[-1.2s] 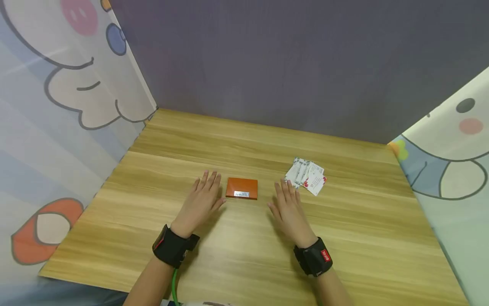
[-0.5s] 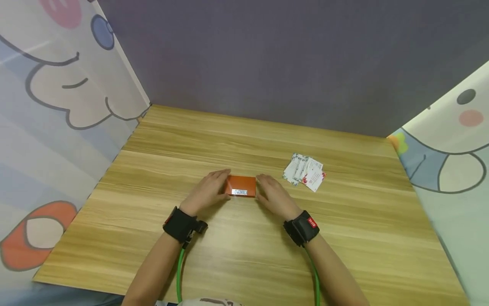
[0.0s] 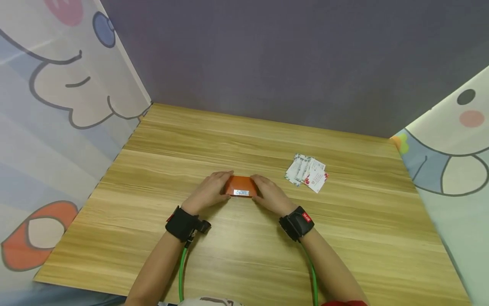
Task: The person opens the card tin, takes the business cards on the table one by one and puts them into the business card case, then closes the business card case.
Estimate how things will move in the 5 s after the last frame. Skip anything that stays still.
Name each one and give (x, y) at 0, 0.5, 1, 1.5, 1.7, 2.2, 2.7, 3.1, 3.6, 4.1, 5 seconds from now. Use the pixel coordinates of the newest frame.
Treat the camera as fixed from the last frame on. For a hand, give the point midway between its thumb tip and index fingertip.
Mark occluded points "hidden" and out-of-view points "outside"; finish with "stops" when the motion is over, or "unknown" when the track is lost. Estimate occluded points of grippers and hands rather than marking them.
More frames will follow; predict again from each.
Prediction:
right hand: (251, 189) (251, 191) (252, 191) (256, 178) (257, 173) (261, 166) (260, 170) (261, 170) (302, 167) (322, 177) (319, 178)

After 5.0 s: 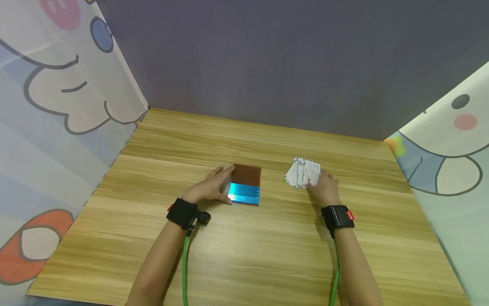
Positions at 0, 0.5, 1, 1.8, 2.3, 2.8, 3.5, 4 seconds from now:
business card with red flowers: (314, 178) (315, 177) (315, 174) (286, 166) (262, 170) (248, 175) (243, 182) (242, 189)
right hand: (318, 181) (320, 180) (323, 178) (299, 166) (273, 166) (256, 170) (249, 178) (248, 186)

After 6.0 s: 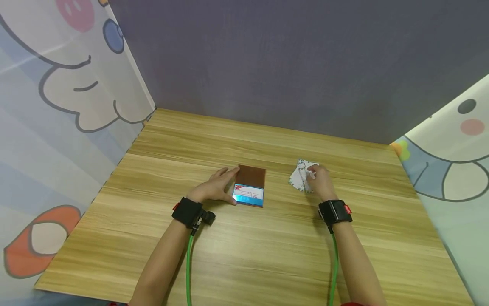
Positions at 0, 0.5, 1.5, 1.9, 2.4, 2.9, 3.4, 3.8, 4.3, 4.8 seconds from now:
white business card with pale green print: (314, 173) (313, 173) (312, 170) (310, 169) (287, 167) (260, 172) (249, 177) (248, 179) (248, 185) (247, 189)
right hand: (311, 174) (318, 175) (319, 174) (321, 168) (298, 164) (268, 168) (254, 173) (254, 176) (251, 180) (251, 186)

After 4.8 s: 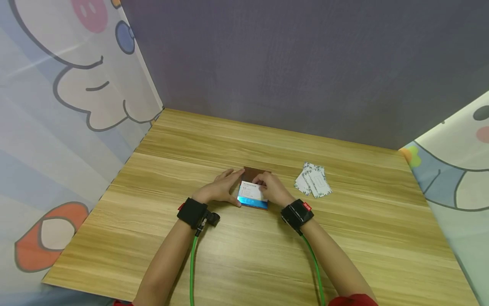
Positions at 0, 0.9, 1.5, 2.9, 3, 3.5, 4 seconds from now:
right hand: (256, 188) (255, 192) (261, 188) (318, 183) (320, 183) (322, 184) (324, 181)

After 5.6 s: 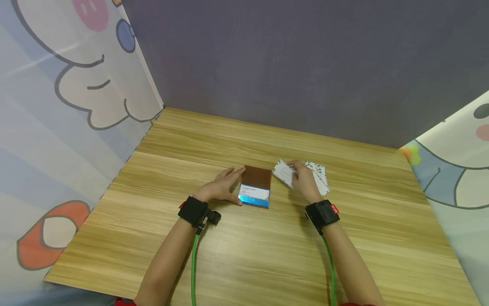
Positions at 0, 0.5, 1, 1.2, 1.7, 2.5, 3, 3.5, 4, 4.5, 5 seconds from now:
business card with leafy border: (284, 173) (265, 175) (255, 178) (254, 180) (253, 185) (251, 191) (250, 192) (250, 192) stops
right hand: (292, 169) (271, 172) (260, 175) (259, 176) (257, 182) (255, 189) (253, 191) (254, 191) (273, 181) (297, 179) (314, 182)

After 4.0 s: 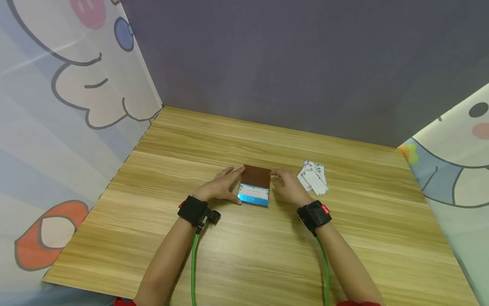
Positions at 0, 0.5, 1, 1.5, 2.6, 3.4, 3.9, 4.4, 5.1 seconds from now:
business card with leafy border: (316, 182) (313, 180) (311, 177) (312, 178) (309, 180) (308, 180) (290, 175) (268, 173) (254, 176)
right hand: (272, 180) (297, 178) (313, 181) (317, 183) (318, 181) (318, 178) (297, 171) (275, 171) (260, 172)

